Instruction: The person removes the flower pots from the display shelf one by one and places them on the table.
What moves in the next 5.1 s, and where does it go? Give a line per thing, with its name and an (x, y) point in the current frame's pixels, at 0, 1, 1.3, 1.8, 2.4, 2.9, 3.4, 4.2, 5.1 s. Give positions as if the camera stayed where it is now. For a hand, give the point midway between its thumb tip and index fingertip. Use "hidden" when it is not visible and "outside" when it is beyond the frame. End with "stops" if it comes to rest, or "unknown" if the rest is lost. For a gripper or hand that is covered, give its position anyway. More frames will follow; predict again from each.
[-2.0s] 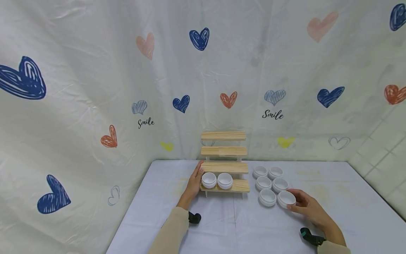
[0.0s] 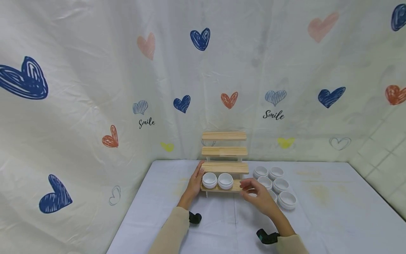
small white flower pot: (225, 181) (226, 181) (226, 181) (226, 181) (227, 182) (227, 182) (228, 182) (229, 182) (237, 177)
right hand: (245, 189) (232, 181) (231, 181) (231, 181) (232, 182) (232, 183) (233, 183) (235, 183) (243, 179)

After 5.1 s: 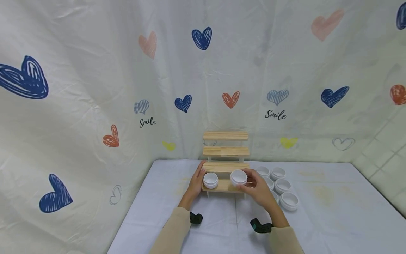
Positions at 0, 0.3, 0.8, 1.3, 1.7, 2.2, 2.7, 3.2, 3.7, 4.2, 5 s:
small white flower pot: (239, 178) (242, 177) (247, 177) (247, 183) (248, 190) (253, 197) (260, 205) (265, 209) (269, 212) (272, 214) (273, 215)
right hand: (244, 179) (248, 178) (252, 177) (252, 184) (254, 191) (259, 198) (266, 206) (271, 210) (276, 214) (279, 215) (281, 215)

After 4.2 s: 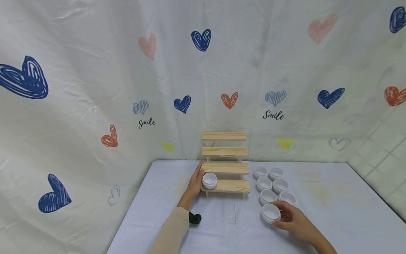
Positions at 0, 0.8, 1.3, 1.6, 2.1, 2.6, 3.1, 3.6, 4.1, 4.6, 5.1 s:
right hand: (278, 214) (279, 214) (280, 215) (281, 214) (282, 214) (286, 209) (275, 200) (252, 192) (231, 189) (222, 182) (217, 181)

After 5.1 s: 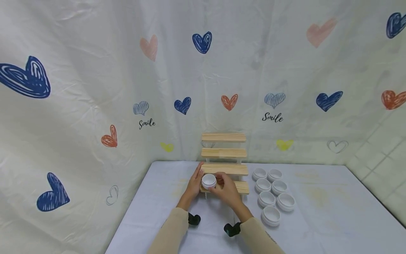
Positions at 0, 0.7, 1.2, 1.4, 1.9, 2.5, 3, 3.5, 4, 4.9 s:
small white flower pot: (209, 182) (209, 182) (210, 182) (211, 183) (213, 184) (214, 185) (220, 185) (222, 189) (224, 191) (231, 194)
right hand: (217, 182) (215, 182) (216, 183) (216, 183) (218, 184) (220, 185) (225, 186) (227, 190) (230, 192) (237, 195)

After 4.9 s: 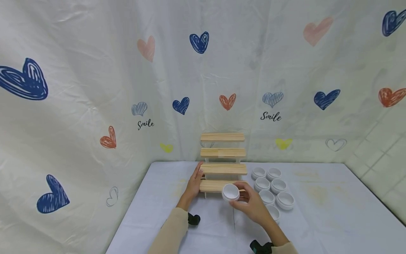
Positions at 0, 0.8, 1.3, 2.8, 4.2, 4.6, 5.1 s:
small white flower pot: (230, 193) (242, 195) (249, 197) (277, 207) (292, 214) (291, 217) (290, 218)
right hand: (236, 194) (248, 196) (255, 198) (284, 207) (300, 214) (298, 217) (297, 218)

